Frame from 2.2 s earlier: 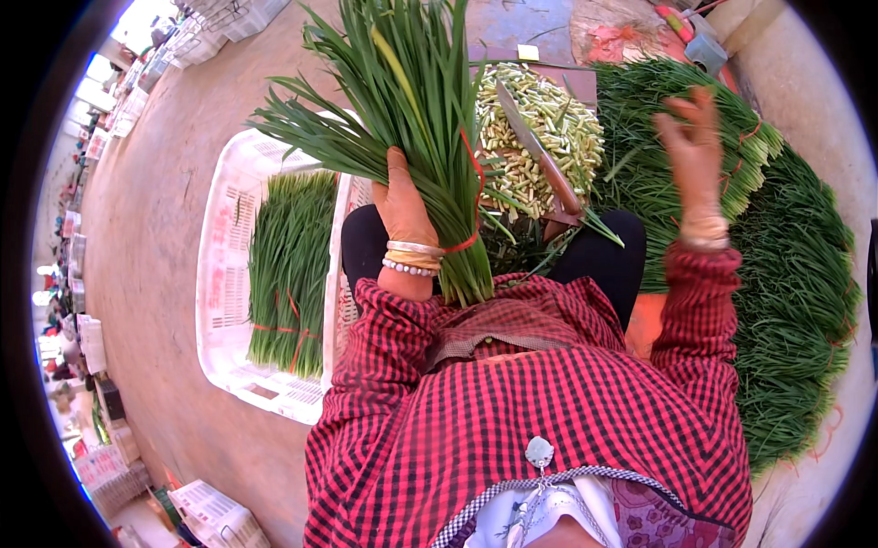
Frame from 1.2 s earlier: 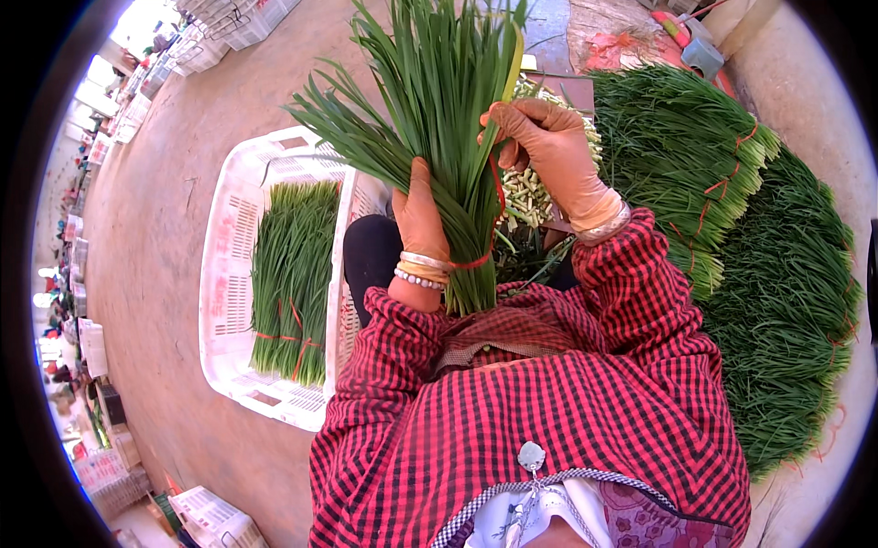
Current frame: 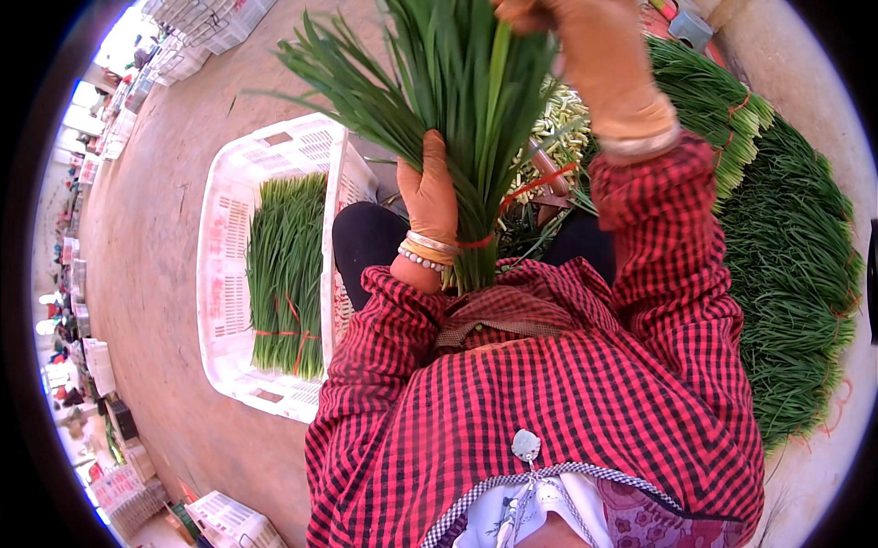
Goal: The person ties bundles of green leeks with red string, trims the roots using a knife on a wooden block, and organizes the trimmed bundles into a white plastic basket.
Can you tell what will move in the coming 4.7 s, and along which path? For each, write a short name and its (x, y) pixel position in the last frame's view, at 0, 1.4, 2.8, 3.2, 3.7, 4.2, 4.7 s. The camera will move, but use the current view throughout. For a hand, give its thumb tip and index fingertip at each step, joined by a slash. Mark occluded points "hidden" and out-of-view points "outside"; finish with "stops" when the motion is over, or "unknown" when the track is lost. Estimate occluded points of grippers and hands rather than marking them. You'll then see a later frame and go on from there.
leek bundle tied with red string: (460, 130) (467, 129) (449, 139) (475, 139) (491, 157) (478, 145) (468, 152)
left hand: (429, 136)/(429, 124) (412, 117)/(435, 111) (405, 133)/(411, 125) (458, 140)/(450, 127) (465, 145)/(460, 136) (482, 145)/(475, 134) (442, 142)/(445, 142)
right hand: outside (529, 86)/(530, 72) (507, 219)/(503, 159) (468, 119)/(478, 87) (510, 112)/(530, 83) (454, 94)/(457, 81) (499, 66)/(497, 77)

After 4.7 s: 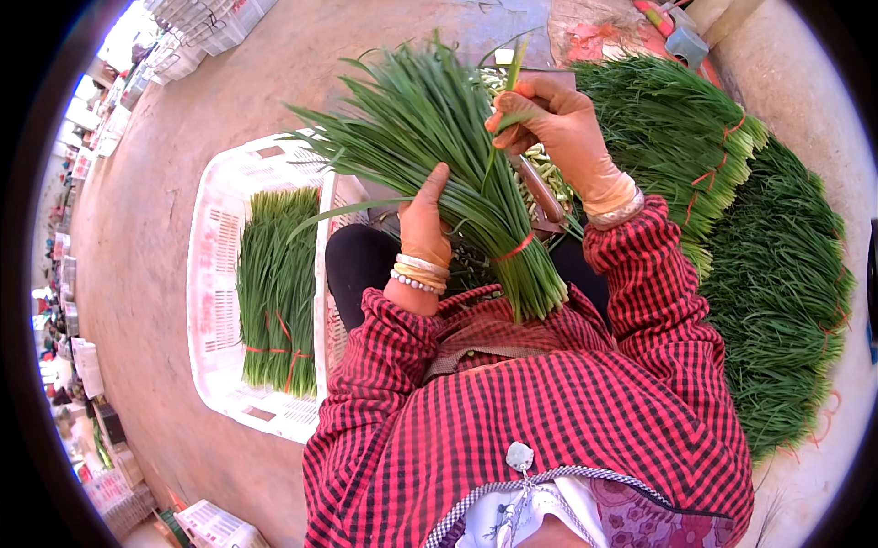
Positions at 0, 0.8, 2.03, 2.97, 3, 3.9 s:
leek bundle tied with red string: (466, 178) (488, 149) (464, 161) (420, 170) (420, 170) (467, 160)
left hand: (440, 168)/(444, 167) (421, 131)/(421, 111) (432, 160)/(446, 153) (362, 167)/(394, 150) (360, 168)/(392, 150) (413, 159)/(434, 151)
right hand: (504, 97)/(501, 106) (503, 199)/(507, 164) (459, 143)/(466, 159) (482, 186)/(475, 198) (489, 183)/(479, 196) (561, 106)/(551, 98)

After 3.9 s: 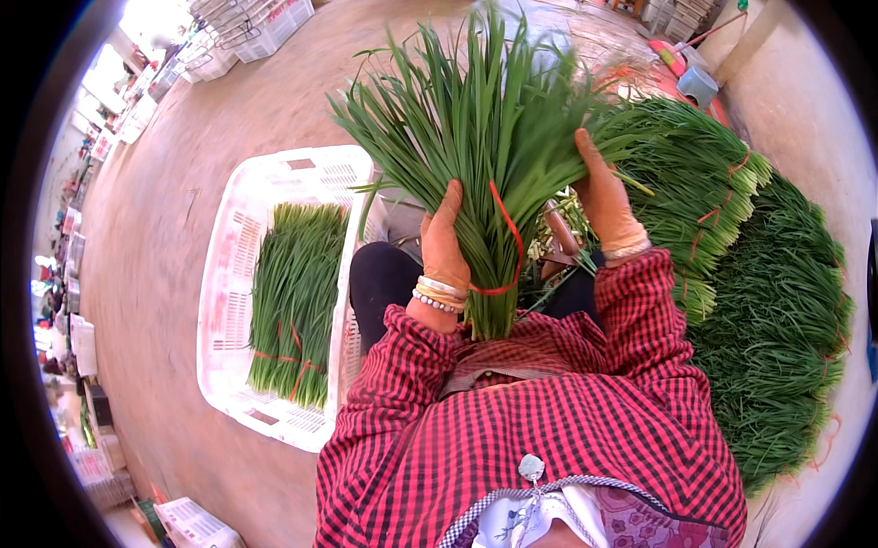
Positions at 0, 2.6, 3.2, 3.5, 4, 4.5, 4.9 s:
leek bundle tied with red string: (487, 192) (401, 184) (381, 121) (260, 248) (252, 296) (252, 296) hidden
left hand: (441, 186)/(460, 180) (321, 292)/(315, 269) (262, 330)/(274, 346) (271, 333)/(272, 344) (263, 334)/(244, 338) (294, 258)/(275, 252) (301, 281)/(286, 277)
right hand: (579, 145)/(569, 137) (385, 226)/(323, 187) (355, 151)/(294, 124) (232, 284)/(191, 272) (414, 175)/(403, 161) (687, 221)/(685, 216) (655, 389)/(655, 397)

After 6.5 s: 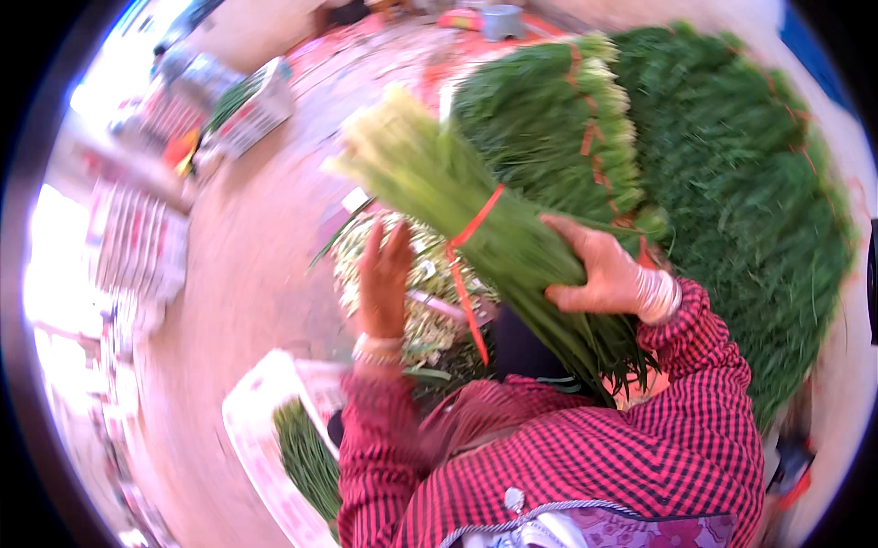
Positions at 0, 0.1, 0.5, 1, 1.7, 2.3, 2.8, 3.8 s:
leek bundle tied with red string: (508, 247) (441, 294) (330, 377) (284, 428) (350, 356) (367, 339) stops
knife with wooden handle: (423, 299) (423, 299) (423, 299) (423, 299) (402, 274) (417, 277) (423, 279) (405, 270)
left hand: (344, 266)/(378, 226) (316, 288)/(369, 213) (227, 413)/(238, 356) (228, 405)/(211, 385) (379, 328)/(341, 291) (412, 309)/(349, 275) (419, 304)/(382, 281) (416, 302)/(387, 285)
right hand: (555, 295)/(544, 224) (502, 345)/(477, 267) (233, 366)/(243, 349) (347, 70)/(347, 74) (432, 297)/(438, 289) (468, 309)/(471, 297) (469, 309)/(478, 298) (427, 289)/(436, 279)

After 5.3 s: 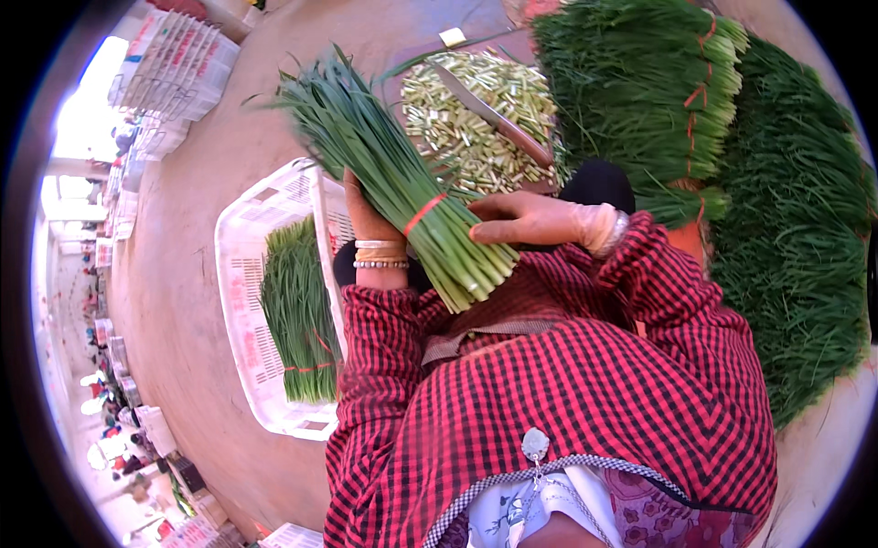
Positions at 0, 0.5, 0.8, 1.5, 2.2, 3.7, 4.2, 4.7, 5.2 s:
leek bundle tied with red string: (391, 185) (408, 180) (389, 170) (399, 177) (440, 166) (435, 94) (489, 161) (479, 166) (410, 196)
left hand: (348, 164)/(390, 144) (355, 160)/(374, 141) (342, 148)/(366, 125) (366, 145)/(413, 122) (372, 149)/(394, 136) (391, 143)/(425, 119) (422, 106)/(409, 79) (506, 213)/(396, 128) (440, 212)/(395, 152)
right hand: (464, 234)/(463, 195) (489, 66)/(488, 55) (515, 110)/(508, 97) (441, 206)/(421, 192) (537, 64)/(539, 55) (472, 119)/(468, 95) (510, 147)/(486, 117) (464, 191)/(466, 126) (469, 134)/(448, 85)

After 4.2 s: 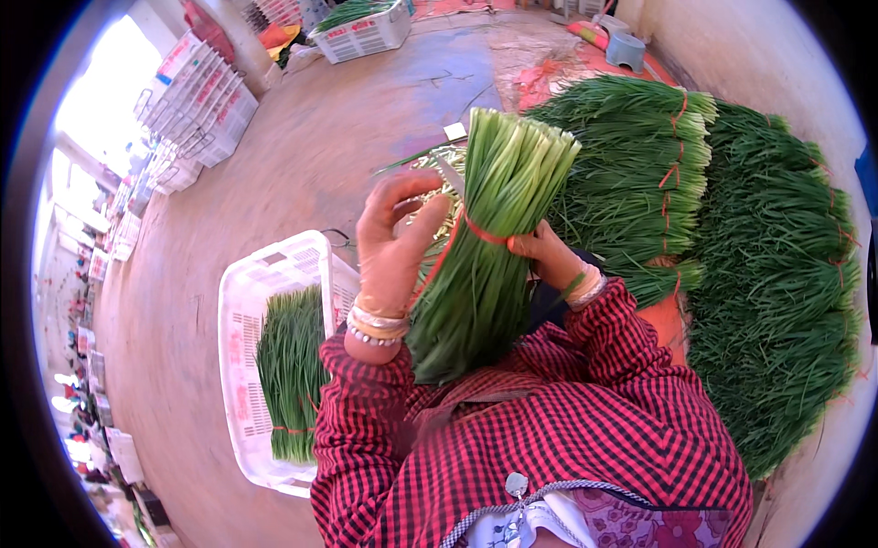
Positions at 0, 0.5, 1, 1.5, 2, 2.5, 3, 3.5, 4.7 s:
leek bundle tied with red string: (487, 253) (480, 257) (419, 280) (441, 256) (290, 290) (270, 379) (351, 346) hidden hidden
leek bundle tied with red string: (645, 281) (645, 281) (645, 281) (645, 281) (645, 281) (645, 281) (645, 281) (645, 281) (660, 296)
left hand: (440, 205)/(430, 181) (501, 298)/(415, 221) (444, 295)/(409, 240) (438, 298)/(410, 224) (261, 286)/(259, 266) (276, 368)/(254, 357) (361, 329)/(338, 327) (332, 320)/(335, 320) (355, 290)/(357, 297)
right hand: (505, 241)/(486, 215) (467, 278)/(470, 223) (476, 232)/(461, 190) (408, 254)/(421, 153) (441, 319)/(422, 268) (522, 247)/(522, 244) (599, 214)/(601, 210) (657, 326)/(661, 333) (673, 295)/(675, 293)

